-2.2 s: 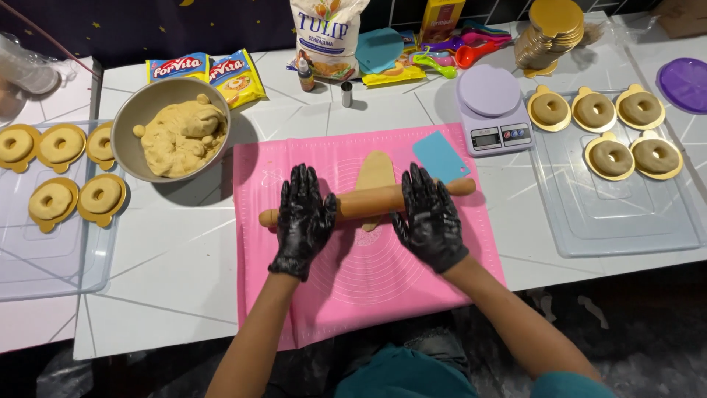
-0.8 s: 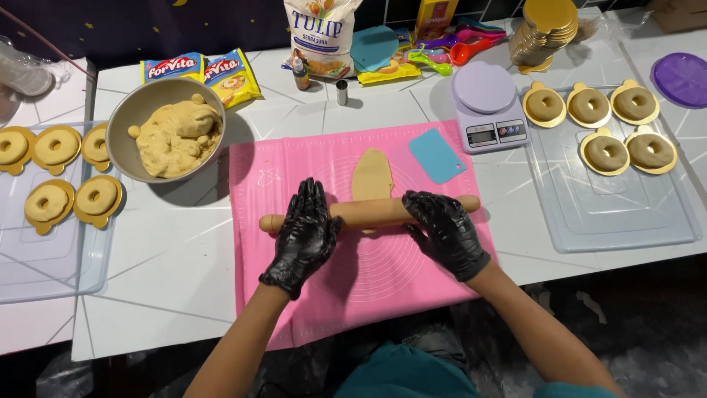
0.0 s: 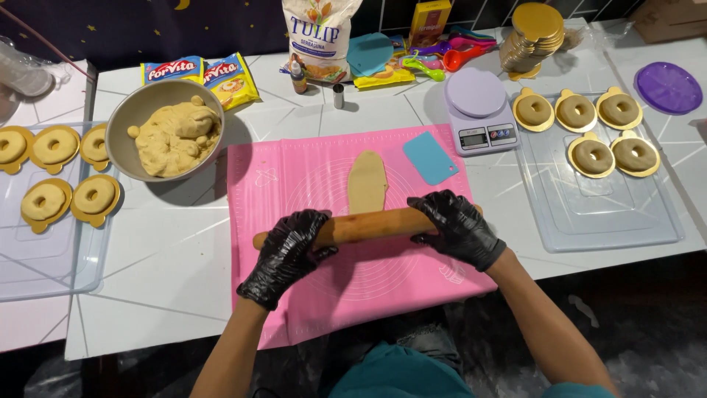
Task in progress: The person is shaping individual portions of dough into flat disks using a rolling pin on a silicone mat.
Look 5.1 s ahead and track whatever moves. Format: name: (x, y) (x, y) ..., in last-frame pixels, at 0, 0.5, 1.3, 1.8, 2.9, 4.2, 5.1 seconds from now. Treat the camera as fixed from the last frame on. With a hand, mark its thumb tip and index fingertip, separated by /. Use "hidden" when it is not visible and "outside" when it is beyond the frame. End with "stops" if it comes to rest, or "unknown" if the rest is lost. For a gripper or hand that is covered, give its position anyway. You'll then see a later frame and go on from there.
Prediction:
wooden rolling pin: (368, 227) (363, 184) (363, 181) (364, 180) (365, 199) (365, 186) (363, 169)
left hand: (336, 251)/(329, 213) (329, 186)/(319, 167) (325, 172)/(296, 149) (328, 174)/(293, 147) (334, 223)/(303, 192) (324, 196)/(302, 174) (327, 162)/(298, 147)
right hand: (412, 235)/(412, 197) (405, 175)/(412, 144) (407, 170)/(421, 140) (390, 171)/(418, 135) (400, 223)/(424, 182) (410, 187)/(420, 156) (393, 149)/(402, 120)

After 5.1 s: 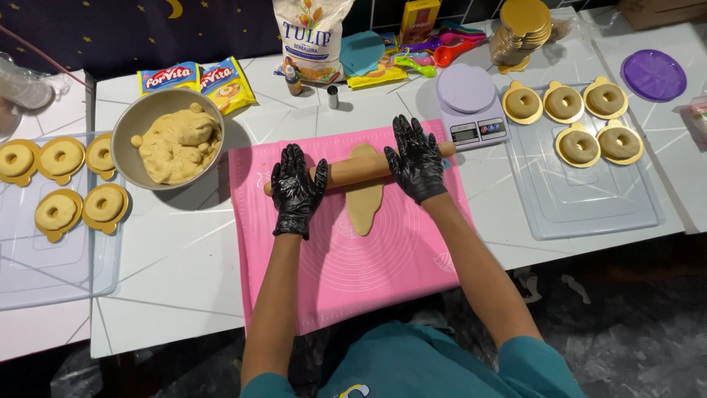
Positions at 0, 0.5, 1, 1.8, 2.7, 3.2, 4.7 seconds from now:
wooden rolling pin: (360, 169) (366, 193) (371, 195) (365, 164) (367, 167) (367, 179) (372, 208)
left hand: (326, 164)/(298, 150) (330, 209)/(310, 192) (342, 212)/(317, 186) (326, 138)/(310, 125) (321, 143)/(300, 131) (318, 171)/(297, 148) (340, 224)/(318, 199)
right hand: (388, 149)/(396, 121) (405, 194)/(409, 162) (405, 213)/(416, 179) (387, 150)/(407, 125) (388, 143)/(406, 118) (394, 168)/(412, 139) (404, 217)/(418, 182)

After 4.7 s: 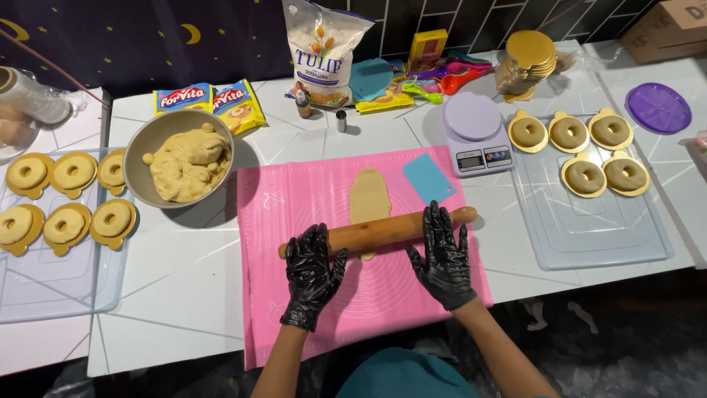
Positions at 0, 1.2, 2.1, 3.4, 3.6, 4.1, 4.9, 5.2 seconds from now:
wooden rolling pin: (378, 232) (372, 196) (368, 182) (369, 195) (372, 215) (374, 223) (375, 233) (378, 244)
left hand: (345, 246)/(324, 222) (326, 177)/(304, 157) (320, 152)/(295, 141) (332, 180)/(300, 159) (341, 222)/(309, 196) (345, 224)/(319, 203) (341, 232)/(319, 212) (346, 241)/(325, 225)
right hand: (410, 242)/(425, 208) (393, 184)/(407, 154) (380, 158)/(401, 130) (388, 179)/(401, 153) (399, 219)/(404, 190) (395, 219)/(409, 203) (395, 239)/(405, 208) (401, 251)/(410, 225)

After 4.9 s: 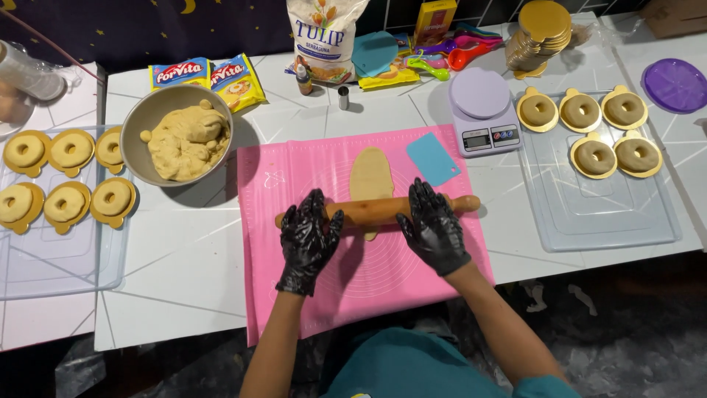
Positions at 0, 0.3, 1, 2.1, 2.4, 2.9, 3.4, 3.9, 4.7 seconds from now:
wooden rolling pin: (378, 212) (381, 224) (380, 209) (380, 214) (379, 214) (374, 177) (377, 214) (371, 170) (373, 199)
left hand: (344, 211)/(321, 191) (348, 221)/(328, 205) (350, 196)/(333, 183) (350, 206)/(338, 196) (354, 213)/(337, 196) (340, 149)/(330, 155) (351, 216)/(337, 194) (340, 139)/(329, 151) (344, 200)/(336, 179)
right hand: (399, 218)/(410, 187) (404, 231)/(414, 205) (397, 207)/(405, 187) (397, 216)/(405, 195) (394, 221)/(404, 191) (382, 148)/(403, 159) (388, 231)/(399, 199) (375, 141)/(396, 152) (381, 212)/(390, 177)

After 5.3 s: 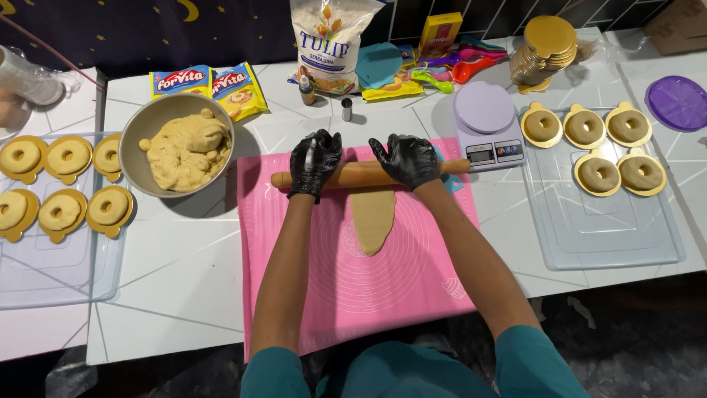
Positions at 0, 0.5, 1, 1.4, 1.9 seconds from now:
wooden rolling pin: (371, 174) (375, 215) (372, 180) (372, 169) (376, 220)
left hand: (337, 136)/(327, 147) (354, 224)/(338, 196) (348, 163)/(335, 160) (342, 135)/(331, 137) (357, 232)/(332, 206)
right hand: (373, 146)/(395, 155) (384, 238)/(397, 199) (377, 164)/(398, 165) (382, 140)/(398, 146) (386, 238)/(401, 206)

